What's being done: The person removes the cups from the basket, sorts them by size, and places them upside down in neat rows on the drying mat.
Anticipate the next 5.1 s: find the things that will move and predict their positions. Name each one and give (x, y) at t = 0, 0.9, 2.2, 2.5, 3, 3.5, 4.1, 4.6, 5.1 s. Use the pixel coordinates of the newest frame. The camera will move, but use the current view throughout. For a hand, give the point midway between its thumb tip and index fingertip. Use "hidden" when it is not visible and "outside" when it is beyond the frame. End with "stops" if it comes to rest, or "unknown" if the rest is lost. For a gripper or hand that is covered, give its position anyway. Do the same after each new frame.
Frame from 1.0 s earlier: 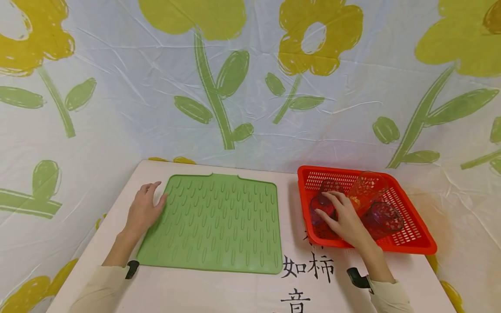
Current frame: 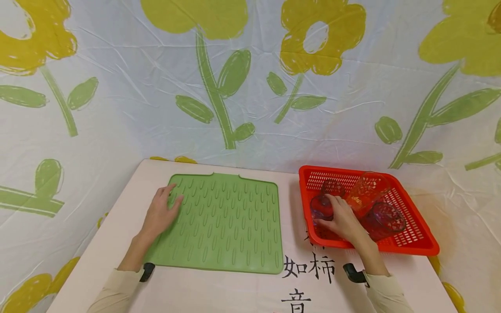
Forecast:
small blue glass cup: (322, 207) (328, 193) (283, 190) (272, 191) (257, 195) (251, 198) (247, 199) (243, 199) (240, 202)
left hand: (179, 191) (194, 189) (224, 189) (233, 192) (248, 201) (251, 203) (245, 201) stops
right hand: (322, 209) (326, 192) (280, 188) (269, 189) (254, 192) (249, 195) (252, 194) (247, 204) (237, 205)

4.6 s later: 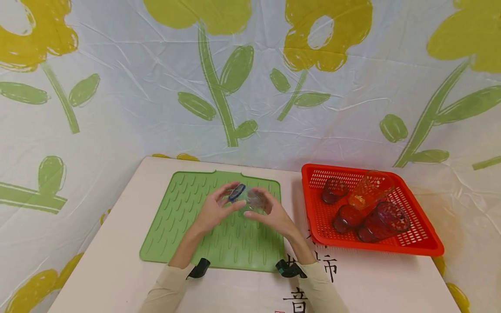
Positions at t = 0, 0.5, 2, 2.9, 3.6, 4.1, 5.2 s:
small blue glass cup: (245, 197) (242, 200) (227, 175) (206, 175) (195, 179) (190, 181) (191, 182)
left hand: (242, 194) (245, 196) (174, 192) (168, 198) stops
right hand: (249, 202) (239, 202) (225, 174) (202, 174) (191, 177) (188, 179) (193, 183)

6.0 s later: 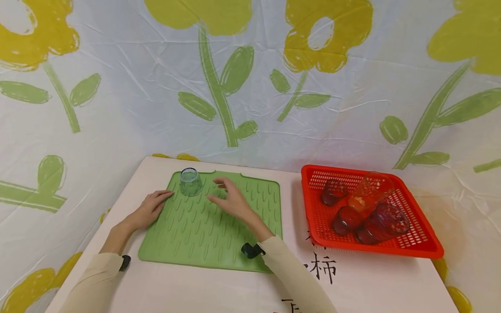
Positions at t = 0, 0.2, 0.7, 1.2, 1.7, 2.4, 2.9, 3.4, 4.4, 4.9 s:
small smoky gray glass cup: (345, 222) (345, 222) (345, 222) (345, 222) (345, 222) (345, 222) (339, 221) (336, 216) (326, 193) (311, 182)
right hand: (211, 189) (217, 189) (240, 189) (273, 191) (312, 196) (335, 210) (341, 219) (332, 216) (321, 191) (306, 181)

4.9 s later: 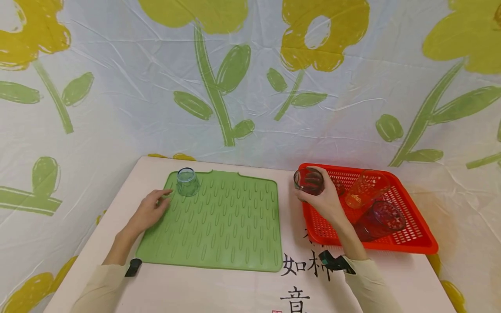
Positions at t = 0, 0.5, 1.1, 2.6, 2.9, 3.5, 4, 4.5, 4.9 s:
small smoky gray glass cup: (308, 181) (288, 180) (267, 182) (238, 191) (237, 192) (234, 196) (234, 196) (232, 189) (228, 184)
left hand: (170, 195) (183, 196) (208, 192) (236, 194) (232, 193) (233, 189) (235, 192) (217, 192) (202, 196)
right hand: (303, 180) (283, 178) (261, 180) (241, 184) (241, 184) (234, 198) (229, 198) (227, 189) (225, 183)

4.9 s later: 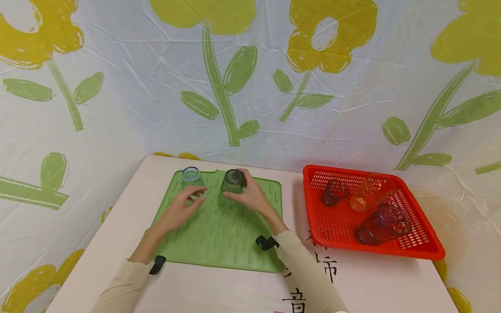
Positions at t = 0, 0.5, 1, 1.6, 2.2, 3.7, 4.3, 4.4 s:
small smoky gray glass cup: (233, 183) (227, 180) (220, 180) (217, 183) stops
left hand: (206, 195) (187, 199) (173, 200) stops
right hand: (229, 183) (225, 178) (219, 177) (213, 181) (213, 182) (242, 174) (276, 171) (282, 171)

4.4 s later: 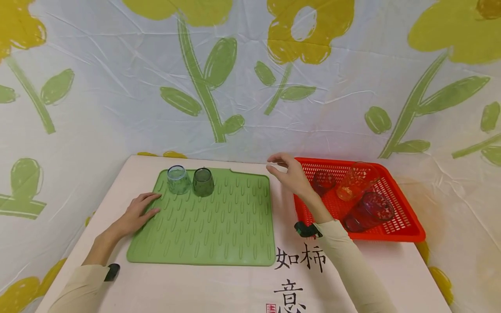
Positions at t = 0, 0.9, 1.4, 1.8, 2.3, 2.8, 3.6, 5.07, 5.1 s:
small smoky gray glass cup: (323, 183) (323, 183) (320, 184) (319, 183) (320, 183) (322, 178) (311, 173) (258, 181) (257, 181)
left hand: (159, 203) (159, 203) (159, 203) (159, 203) (158, 203) (159, 203) (160, 201) (209, 189) (211, 189)
right hand: (269, 165) (318, 168) (320, 178) (320, 181) (320, 181) (320, 174) (304, 168) (252, 178) (251, 179)

